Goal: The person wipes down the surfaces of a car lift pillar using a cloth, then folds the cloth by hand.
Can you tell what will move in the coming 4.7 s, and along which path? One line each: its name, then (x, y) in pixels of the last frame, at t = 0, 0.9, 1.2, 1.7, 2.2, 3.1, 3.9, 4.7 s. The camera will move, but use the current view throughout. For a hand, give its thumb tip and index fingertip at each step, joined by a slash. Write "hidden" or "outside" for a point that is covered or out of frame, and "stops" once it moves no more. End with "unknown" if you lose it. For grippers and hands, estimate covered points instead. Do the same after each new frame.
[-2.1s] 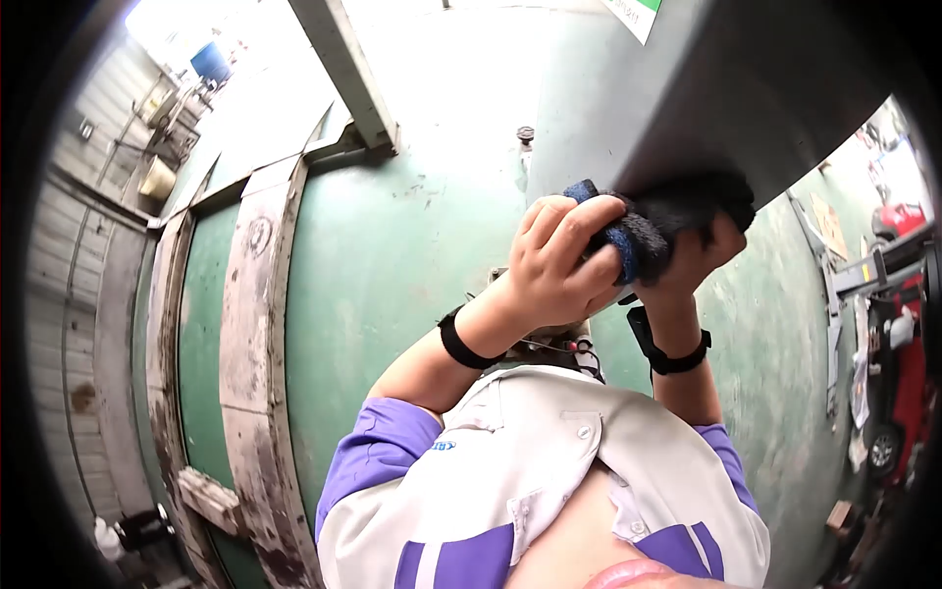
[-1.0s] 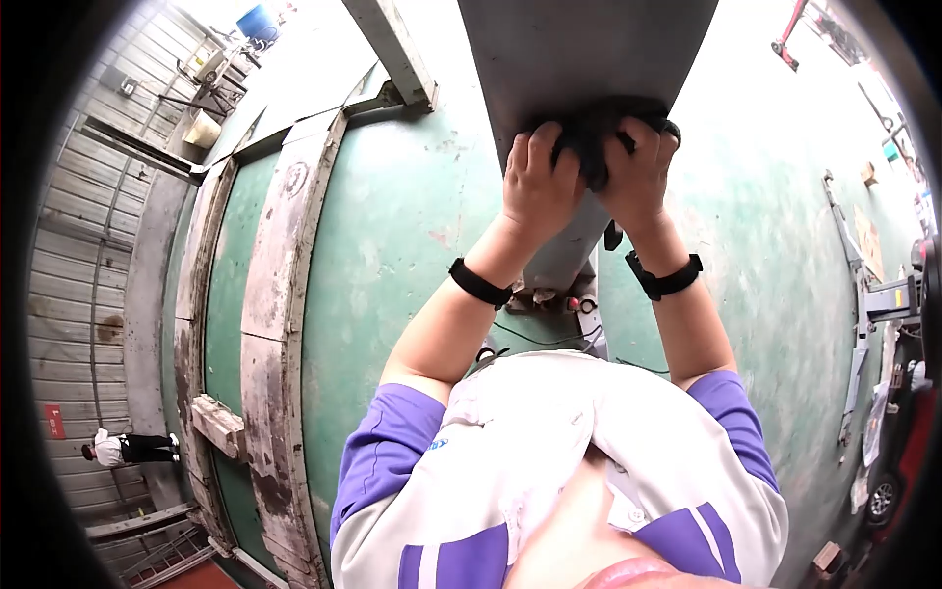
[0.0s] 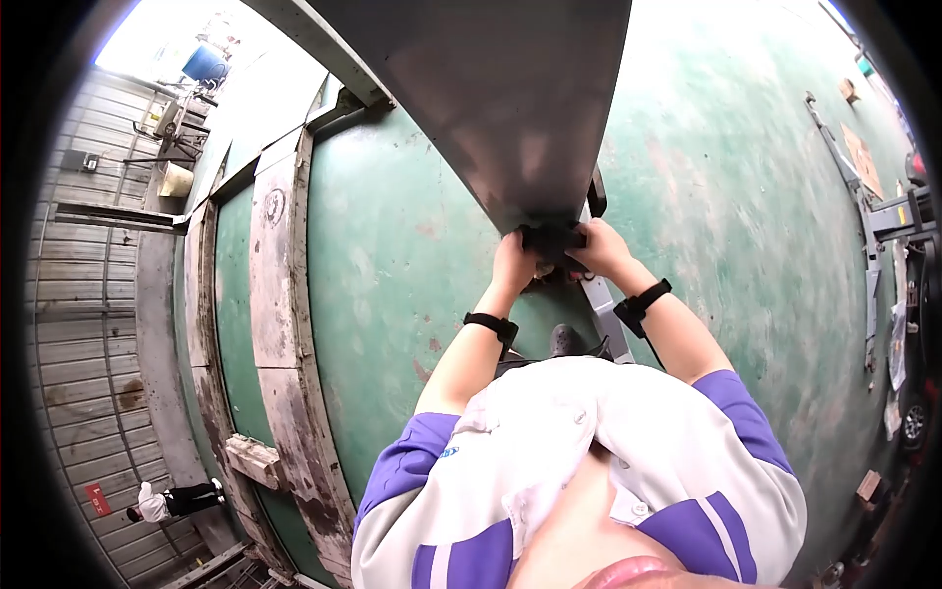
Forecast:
dark gray and blue cloth: (552, 240) (539, 165) (495, 31) (502, 173) (375, 382) (363, 552) outside outside
left hand: (530, 245)/(526, 233) (528, 179)/(529, 171) (468, 40)/(461, 24) (480, 197)/(476, 178) (343, 382)/(351, 375) outside/(366, 587) outside outside
right hand: (575, 250)/(576, 241) (557, 191)/(561, 163) (549, 77)/(545, 25) (540, 182)/(538, 160) (396, 369)/(409, 363) (339, 493)/(330, 492) outside outside

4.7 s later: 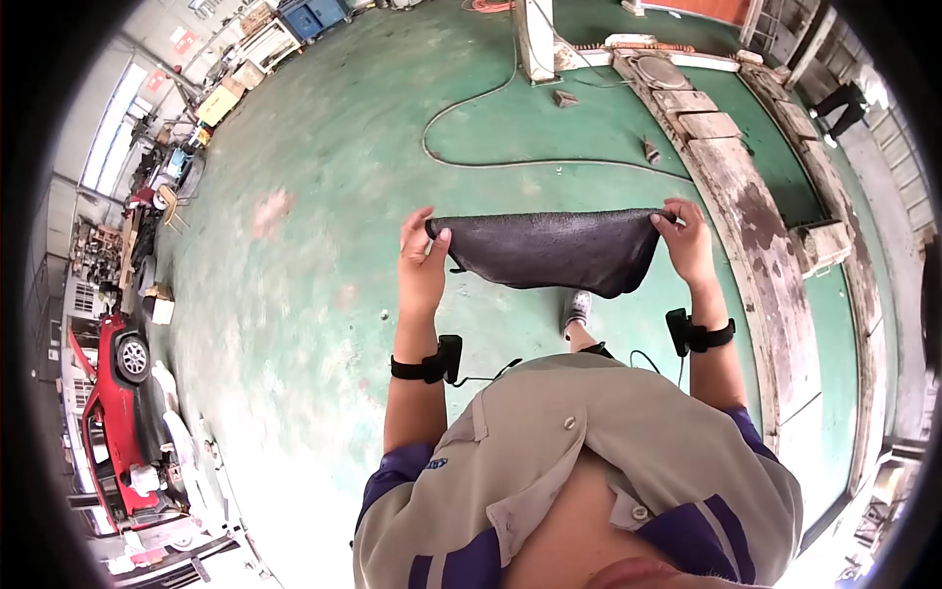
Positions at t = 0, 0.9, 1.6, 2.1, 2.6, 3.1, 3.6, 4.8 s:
dark gray and blue cloth: (552, 249) (475, 31) outside outside outside outside outside outside
left hand: (444, 230)/(445, 225) (468, 37)/(475, 34) outside outside outside outside outside outside
right hand: (657, 215)/(665, 208) (481, 22)/(478, 22) outside outside outside outside outside outside

